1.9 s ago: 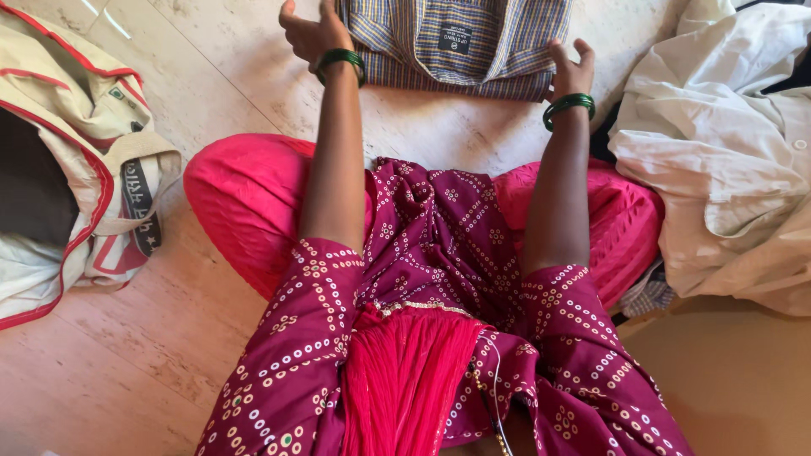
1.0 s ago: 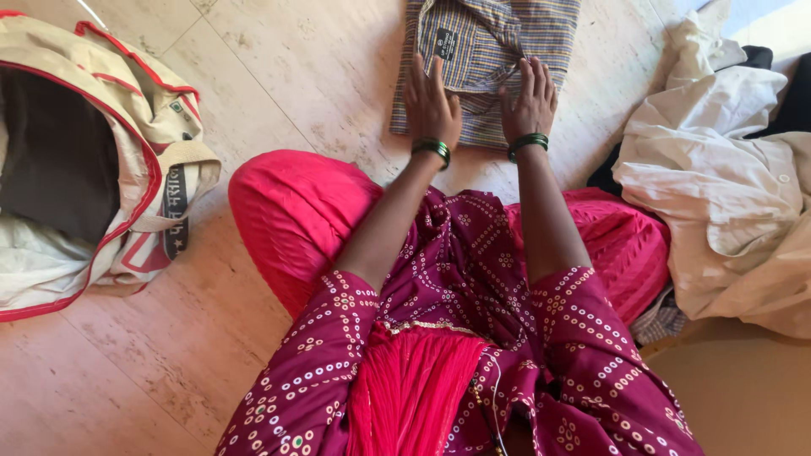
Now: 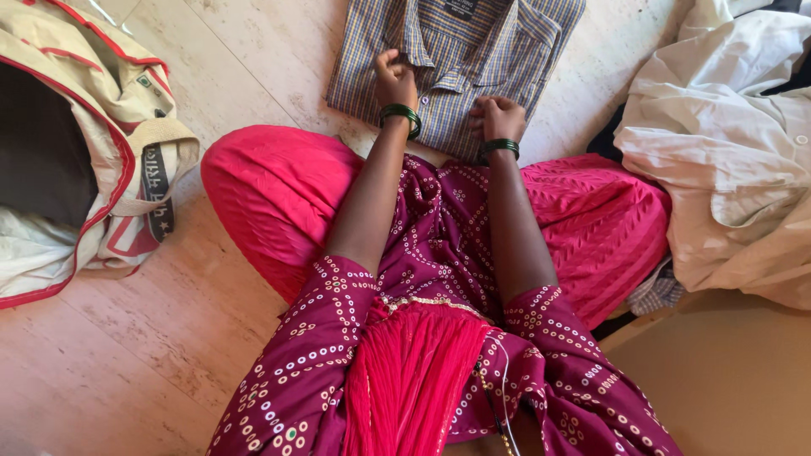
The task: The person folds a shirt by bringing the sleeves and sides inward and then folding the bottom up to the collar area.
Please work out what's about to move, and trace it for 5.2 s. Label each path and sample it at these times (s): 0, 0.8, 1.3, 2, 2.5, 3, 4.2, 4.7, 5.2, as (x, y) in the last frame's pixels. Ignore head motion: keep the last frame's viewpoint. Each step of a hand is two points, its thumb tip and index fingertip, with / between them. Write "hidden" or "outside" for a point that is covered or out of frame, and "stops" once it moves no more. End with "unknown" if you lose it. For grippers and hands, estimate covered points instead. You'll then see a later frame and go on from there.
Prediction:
checked collared shirt: (454, 63) (452, 73) (451, 83) (452, 83) (452, 85) (452, 86) (453, 82) (444, 86) (446, 71)
left hand: (407, 73)/(396, 53) (445, 58)/(445, 51) (445, 58)/(448, 52) (449, 68)/(456, 63) (455, 73)/(457, 66) (456, 83)/(460, 69) (410, 59)/(413, 48) (425, 59)/(406, 36) (414, 51)/(400, 30)
right hand: (489, 99)/(483, 98) (467, 79)/(463, 86) (455, 75)/(450, 84) (456, 81)/(452, 88) (466, 85)/(463, 86) (466, 81)/(463, 83) (484, 90)/(490, 79) (455, 50)/(468, 39) (471, 44)/(480, 24)

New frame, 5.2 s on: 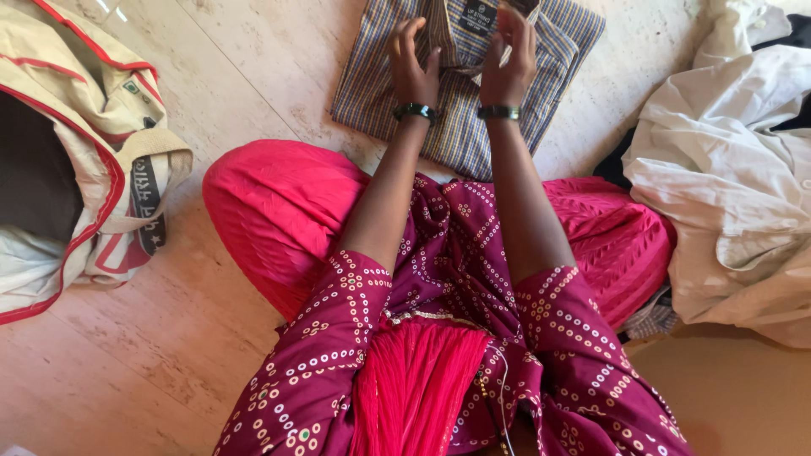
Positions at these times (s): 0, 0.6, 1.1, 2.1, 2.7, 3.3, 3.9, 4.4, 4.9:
checked collared shirt: (465, 70) (467, 76) (467, 76) (471, 79) (471, 74) (461, 73) (462, 93) (480, 39) (480, 39)
left hand: (432, 47)/(418, 26) (468, 124)/(475, 92) (467, 119)/(470, 82) (411, 1)/outside outside unknown
right hand: (495, 43)/(506, 23) (485, 90)/(498, 51) (500, 73)/(520, 38) (549, 68)/(580, 55) (580, 57)/(579, 48) (577, 32)/(586, 32) (539, 129)/(576, 117) (561, 97)/(603, 77) (468, 106)/(497, 61)

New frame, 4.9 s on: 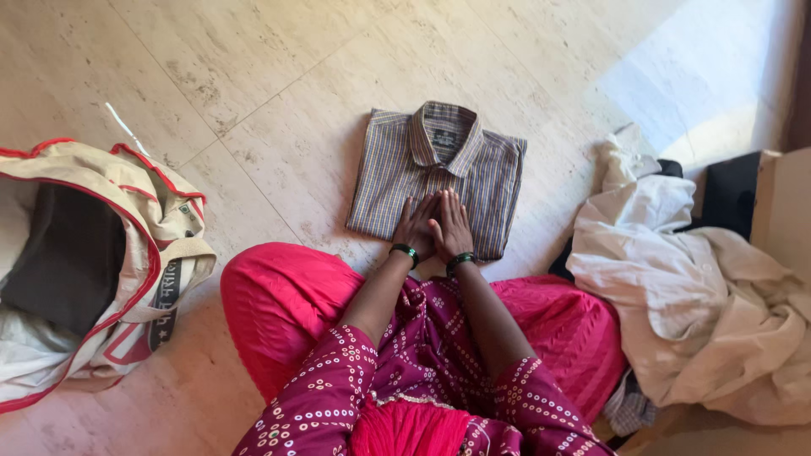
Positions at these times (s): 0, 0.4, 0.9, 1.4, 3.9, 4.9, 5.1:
left hand: (441, 230)/(442, 197) (397, 201)/(379, 169) (441, 209)/(423, 173) (436, 230)/(417, 191) (366, 135)/(353, 126) (431, 219)/(420, 188) (431, 221)/(422, 190)
right hand: (427, 221)/(444, 192) (457, 206)/(481, 186) (446, 205)/(465, 180) (443, 185)/(452, 169) (410, 212)/(422, 185) (420, 177)/(441, 158) (427, 161)/(448, 144)

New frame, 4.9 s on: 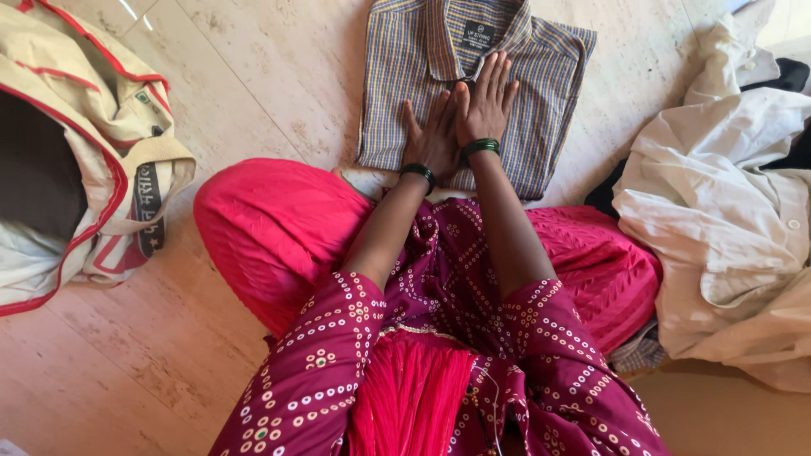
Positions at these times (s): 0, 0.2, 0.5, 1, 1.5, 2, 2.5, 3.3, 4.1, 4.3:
left hand: (470, 142)/(462, 97) (470, 144)/(465, 101) (469, 139)/(466, 97) (472, 143)/(468, 100) (449, 128)/(441, 80) (398, 76)/(370, 35) (459, 120)/(446, 81) (392, 42)/(378, 3) (475, 147)/(458, 100) (473, 154)/(453, 105)
right hand: (464, 81)/(497, 53) (476, 56)/(510, 30) (526, 26)/(560, 6) (534, 96)/(573, 77) (471, 127)/(495, 92) (523, 110)/(567, 90) (472, 126)/(507, 98) (530, 82)/(569, 59) (486, 124)/(505, 89) (481, 120)/(494, 85)

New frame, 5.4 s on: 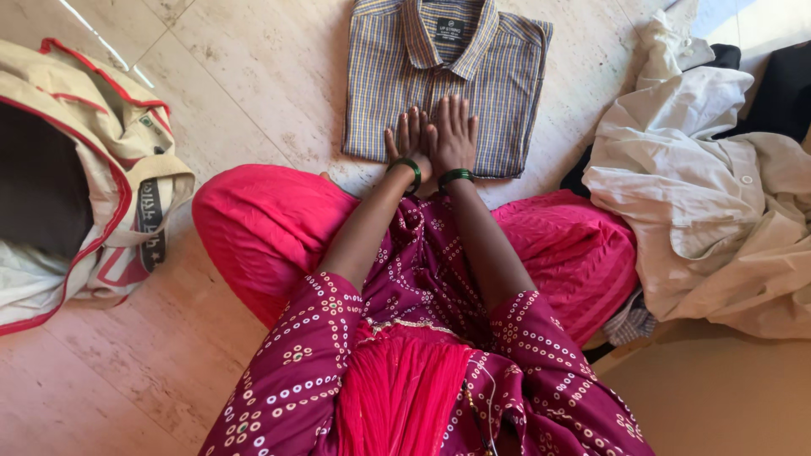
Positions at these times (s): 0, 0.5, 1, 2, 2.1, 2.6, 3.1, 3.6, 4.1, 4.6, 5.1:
left hand: (444, 166)/(425, 115) (413, 125)/(397, 92) (385, 61)/(374, 14) (435, 131)/(411, 98) (434, 141)/(413, 99) (435, 164)/(411, 104) (438, 162)/(414, 104) (432, 142)/(421, 100) (389, 79)/(370, 36) (370, 72)/(349, 35) (421, 105)/(402, 64)
right hand: (439, 123)/(456, 98) (423, 127)/(438, 97) (416, 122)/(431, 94) (435, 124)/(445, 94) (439, 123)/(447, 94) (461, 79)/(478, 48) (492, 69)/(524, 50) (441, 133)/(456, 103) (447, 96)/(459, 61) (479, 92)/(510, 65) (464, 108)/(487, 78)

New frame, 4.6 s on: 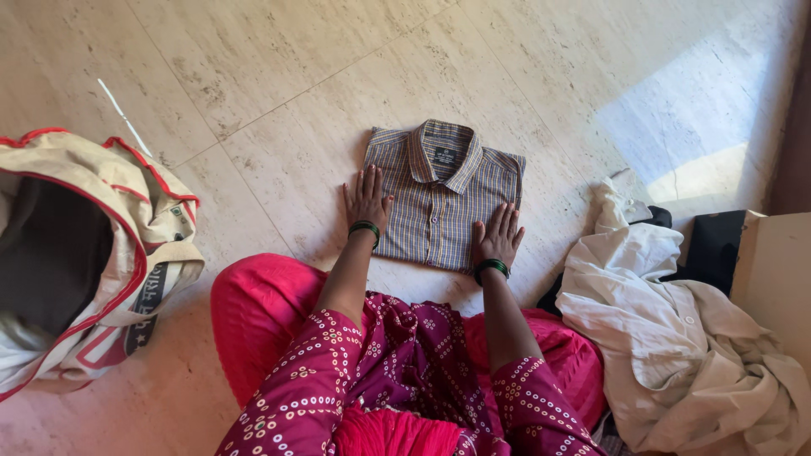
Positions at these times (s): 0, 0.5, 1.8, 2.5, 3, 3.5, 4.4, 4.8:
left hand: (390, 196)/(377, 168) (430, 227)/(419, 194) (440, 256)/(436, 215) (439, 259)/(436, 218) (441, 256)/(438, 214) (442, 257)/(439, 215) (437, 240)/(443, 212) (413, 219)/(413, 187)
right hand: (480, 222)/(506, 204) (467, 233)/(487, 212) (503, 201)/(531, 190) (429, 232)/(442, 206) (457, 197)/(479, 174) (482, 197)/(513, 181) (441, 228)/(451, 205) (435, 218)/(453, 195)

